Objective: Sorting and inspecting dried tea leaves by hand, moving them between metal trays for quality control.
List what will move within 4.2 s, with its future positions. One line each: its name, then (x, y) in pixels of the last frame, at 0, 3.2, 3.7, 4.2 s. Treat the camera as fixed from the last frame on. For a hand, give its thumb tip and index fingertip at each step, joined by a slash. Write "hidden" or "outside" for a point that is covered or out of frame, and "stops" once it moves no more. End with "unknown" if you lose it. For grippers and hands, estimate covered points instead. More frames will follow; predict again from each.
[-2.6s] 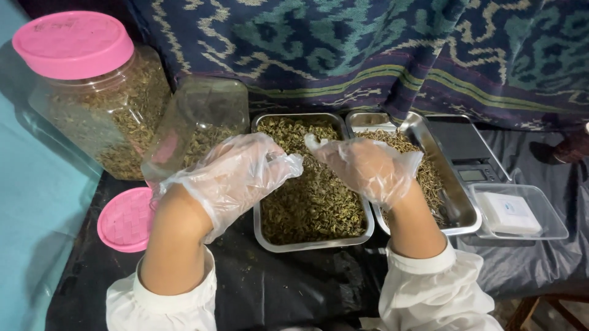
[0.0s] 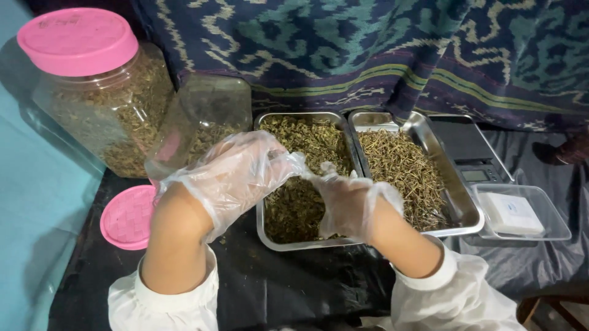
dried green tea leaves: (302, 188) (313, 182) stops
right hand: (326, 233)/(306, 170) (340, 164)/(329, 142) (400, 150)/(355, 158) (349, 172)/(349, 176)

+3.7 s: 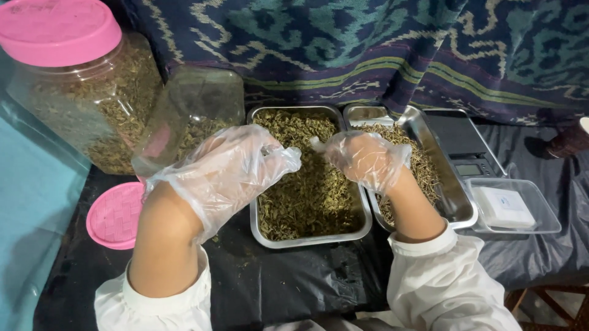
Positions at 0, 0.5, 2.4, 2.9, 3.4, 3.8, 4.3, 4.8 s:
dried green tea leaves: (308, 181) (308, 181) (308, 181) (308, 168) (299, 183) (310, 183) stops
right hand: (398, 149)/(352, 157) (345, 170)/(345, 174) (393, 137)/(416, 152) (307, 218)/(265, 204) (333, 190)/(292, 195) (349, 149)/(320, 124) (427, 156)/(342, 144) (373, 165)/(349, 176)

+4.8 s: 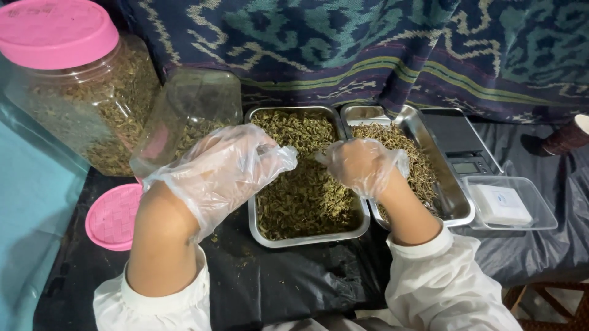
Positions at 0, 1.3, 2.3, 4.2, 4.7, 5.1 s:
left hand: (271, 158)/(264, 170) (276, 160)/(257, 177) (281, 159)/(268, 175) stops
right hand: (368, 162)/(345, 173) (378, 149)/(343, 157) (354, 148)/(341, 145) (383, 147)/(348, 164) (457, 143)/(371, 138) (327, 152)/(339, 158)

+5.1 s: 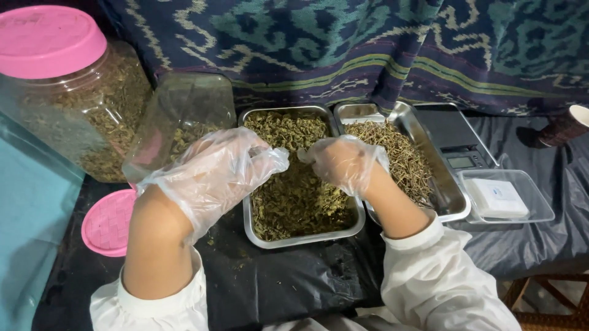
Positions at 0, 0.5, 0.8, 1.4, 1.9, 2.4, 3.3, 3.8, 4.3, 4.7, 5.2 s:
left hand: (272, 160)/(251, 182) (265, 158)/(251, 179) (268, 160)/(250, 179) (265, 162)/(250, 181) (263, 161)/(253, 178) (264, 161)/(255, 176) (263, 159)/(252, 176) (268, 161)/(249, 180) (272, 161)/(257, 175) (271, 160)/(263, 172) (269, 162)/(250, 178)
right hand: (319, 151)/(331, 156) (350, 143)/(330, 144) (426, 113)/(367, 127) (326, 157)/(326, 154) (322, 149)/(316, 150) (359, 145)/(323, 159) (390, 137)/(332, 135) (399, 146)/(341, 160) (428, 134)/(343, 146) (325, 174)/(326, 175) (327, 153)/(323, 154)

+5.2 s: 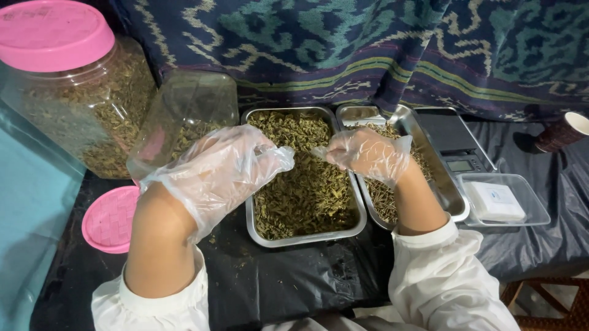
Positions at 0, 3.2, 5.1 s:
right hand: (330, 153)/(326, 154) (327, 177)/(324, 163) (339, 178)/(324, 170)

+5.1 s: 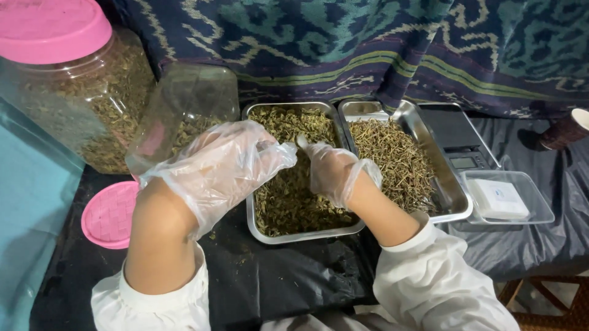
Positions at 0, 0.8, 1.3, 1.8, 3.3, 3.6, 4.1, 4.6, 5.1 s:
right hand: (340, 173)/(326, 165) (325, 145)/(307, 135) (311, 174)/(314, 177) (310, 185)/(296, 162) (336, 165)/(312, 148) (303, 153)/(297, 124) (254, 231)/(267, 194) (281, 209)/(270, 192) (321, 155)/(304, 154)

